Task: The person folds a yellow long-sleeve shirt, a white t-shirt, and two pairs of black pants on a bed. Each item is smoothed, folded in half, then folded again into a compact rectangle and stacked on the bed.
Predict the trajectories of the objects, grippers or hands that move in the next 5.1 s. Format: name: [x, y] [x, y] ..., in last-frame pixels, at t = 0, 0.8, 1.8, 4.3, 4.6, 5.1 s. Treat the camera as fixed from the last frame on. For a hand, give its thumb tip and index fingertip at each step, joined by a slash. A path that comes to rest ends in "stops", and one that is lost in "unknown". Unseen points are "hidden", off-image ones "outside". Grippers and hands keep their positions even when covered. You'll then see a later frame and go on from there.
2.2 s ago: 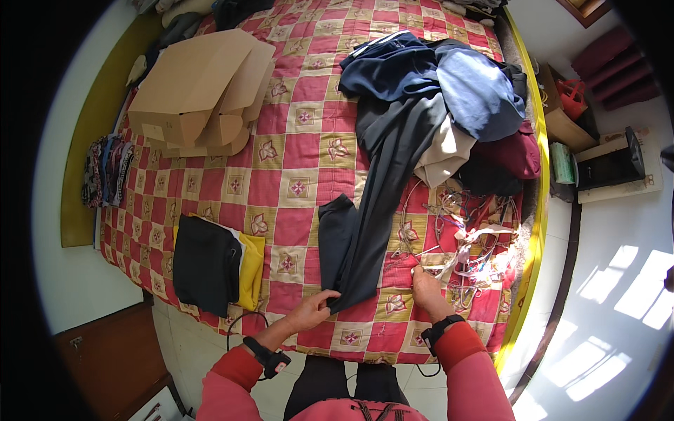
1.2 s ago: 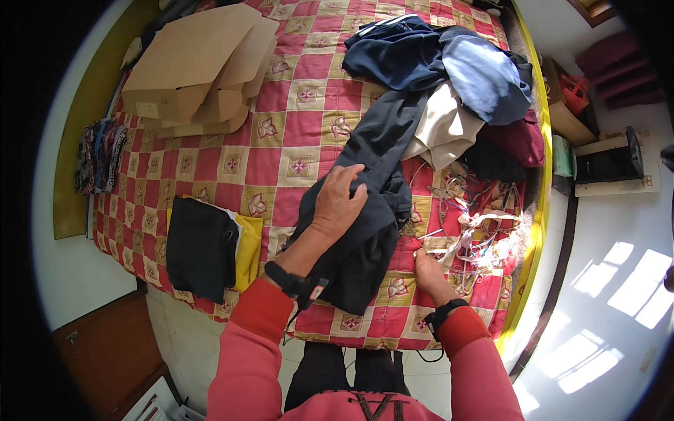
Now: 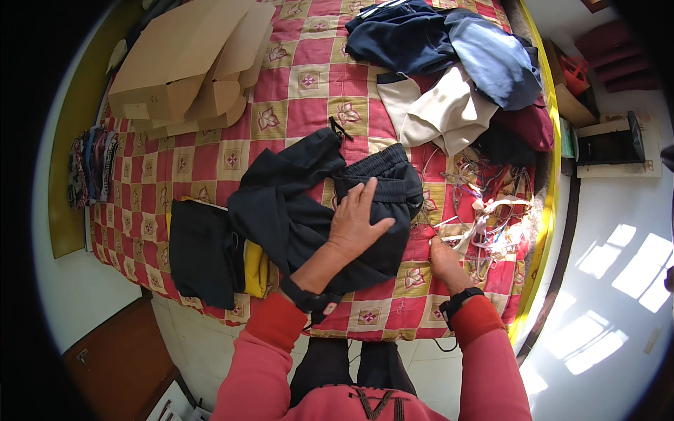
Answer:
black pants: [321, 216] [334, 234] [346, 262] [400, 290] [377, 295] [371, 233]
left hand: [387, 222]/[372, 181] [345, 283]/[333, 264] [415, 344]/[429, 336] [235, 345]/[235, 343] [181, 263]/[180, 245] [249, 257]/[233, 236]
right hand: [435, 257]/[436, 246] [429, 267]/[431, 256] [439, 320]/[446, 300] [496, 297]/[498, 294] [513, 271]/[508, 268] [481, 288]/[506, 280]

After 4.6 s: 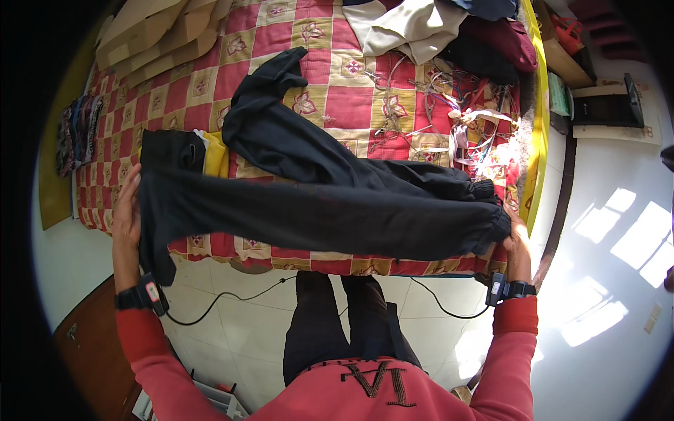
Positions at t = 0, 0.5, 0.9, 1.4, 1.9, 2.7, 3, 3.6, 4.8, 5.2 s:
black pants: [337, 205] [342, 156] [334, 150] [337, 228] [321, 146] [339, 151] [337, 150] [349, 142] [368, 161] [367, 176]
left hand: [140, 181]/[143, 166] [209, 176]/[193, 153] [226, 150]/[224, 145] [90, 171]/[94, 170] [170, 139]/[167, 129] [210, 154]/[210, 161] [169, 100]/[179, 96] [327, 198]/[334, 183] [377, 209]/[383, 206] [350, 240]/[358, 221]
right hand: [504, 203]/[498, 201] [467, 217]/[497, 212] [469, 232]/[490, 220] [525, 270]/[511, 255] [507, 186]/[515, 178] [501, 215]/[512, 203] [506, 225]/[515, 214] [503, 216]/[505, 208] [492, 305]/[500, 294] [532, 263]/[540, 230]

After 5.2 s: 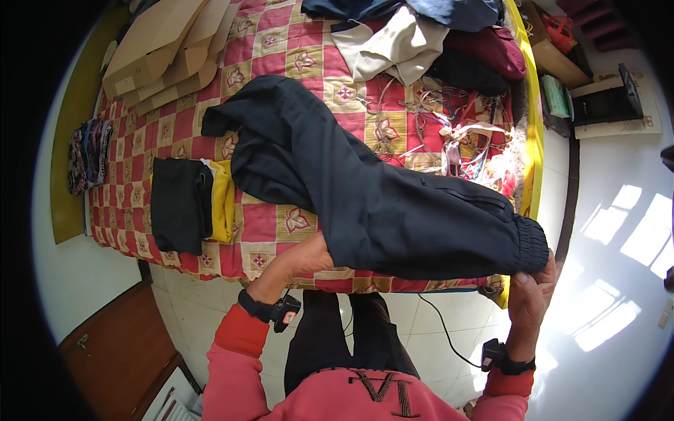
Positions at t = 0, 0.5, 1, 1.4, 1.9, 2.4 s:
black pants: [358, 200] [336, 198] [320, 188] [328, 204] [386, 244] [362, 240]
left hand: [348, 260]/[356, 241] [264, 246]/[271, 247] [319, 275]/[316, 276] [405, 316]/[391, 306] [323, 288]/[310, 279] [252, 255]/[253, 249]
right hand: [521, 275]/[530, 242] [506, 213]/[501, 206] [427, 258]/[430, 231] [394, 314]/[395, 294] [522, 267]/[520, 261] [454, 243]/[458, 233]

